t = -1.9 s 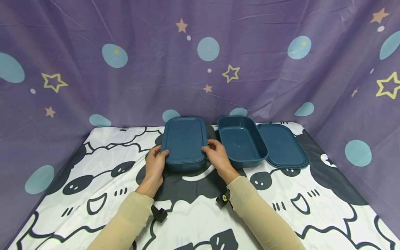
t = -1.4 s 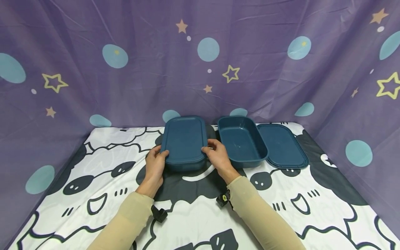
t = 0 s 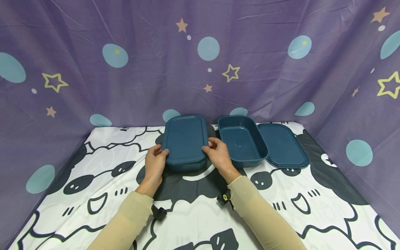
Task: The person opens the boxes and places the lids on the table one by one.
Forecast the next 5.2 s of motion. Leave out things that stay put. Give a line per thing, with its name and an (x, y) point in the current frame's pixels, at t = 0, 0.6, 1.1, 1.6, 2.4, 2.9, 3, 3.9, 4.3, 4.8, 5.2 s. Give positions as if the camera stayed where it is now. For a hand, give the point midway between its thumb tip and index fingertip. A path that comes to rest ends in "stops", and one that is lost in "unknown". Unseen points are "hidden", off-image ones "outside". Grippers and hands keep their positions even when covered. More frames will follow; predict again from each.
left hand: (159, 147) (163, 145) (171, 149) (177, 153) (186, 161) (186, 162) (186, 161) (186, 160) stops

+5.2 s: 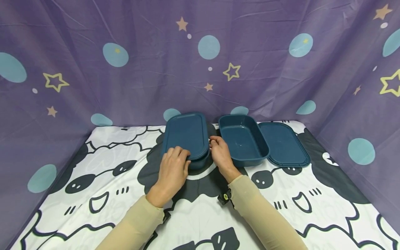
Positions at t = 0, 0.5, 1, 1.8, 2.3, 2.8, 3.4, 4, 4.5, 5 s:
dark teal plastic lid: (186, 136) (186, 135) (185, 135) (185, 133) (185, 132) (184, 131) (183, 129) stops
left hand: (185, 158) (185, 156) (185, 155) (184, 154) (182, 153) (181, 152) (180, 150) (179, 149) stops

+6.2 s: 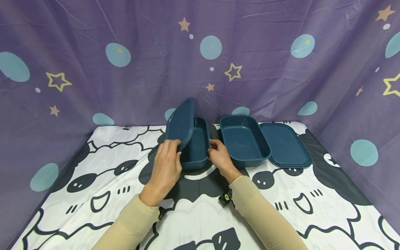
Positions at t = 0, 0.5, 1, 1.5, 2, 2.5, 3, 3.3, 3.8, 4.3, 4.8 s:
dark teal plastic lid: (181, 126) (179, 125) (178, 124) (177, 123) (176, 123) (175, 121) (174, 121) (171, 120) (166, 121) (162, 123) (159, 126)
left hand: (176, 147) (175, 147) (173, 146) (171, 145) (170, 144) (168, 143) (166, 143) (163, 143) (158, 143) (154, 143) (150, 143)

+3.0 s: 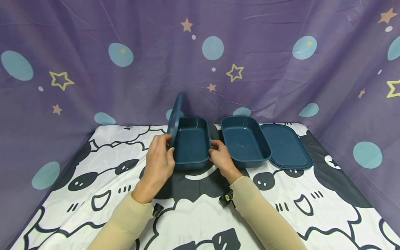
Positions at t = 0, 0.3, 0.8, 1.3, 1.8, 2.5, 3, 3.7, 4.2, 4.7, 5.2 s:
dark teal plastic lid: (175, 121) (173, 120) (167, 121) (163, 123) (160, 125) (157, 126) (153, 127) (151, 128) (149, 129) (148, 132) (148, 134)
left hand: (167, 143) (165, 142) (159, 143) (155, 143) (151, 143) (146, 144) (142, 146) (139, 147) (138, 147) stops

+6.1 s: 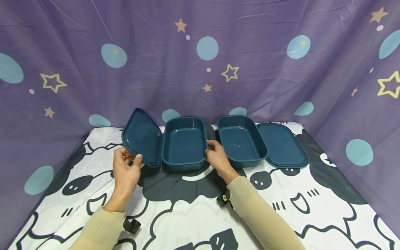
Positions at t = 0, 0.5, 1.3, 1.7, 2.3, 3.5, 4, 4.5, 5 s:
dark teal plastic lid: (142, 138) (141, 138) (140, 140) (139, 141) (139, 142) (139, 144) (137, 145) stops
left hand: (131, 153) (130, 154) (125, 158) (124, 160) (123, 161) (119, 161) (116, 163) (115, 164) (113, 165)

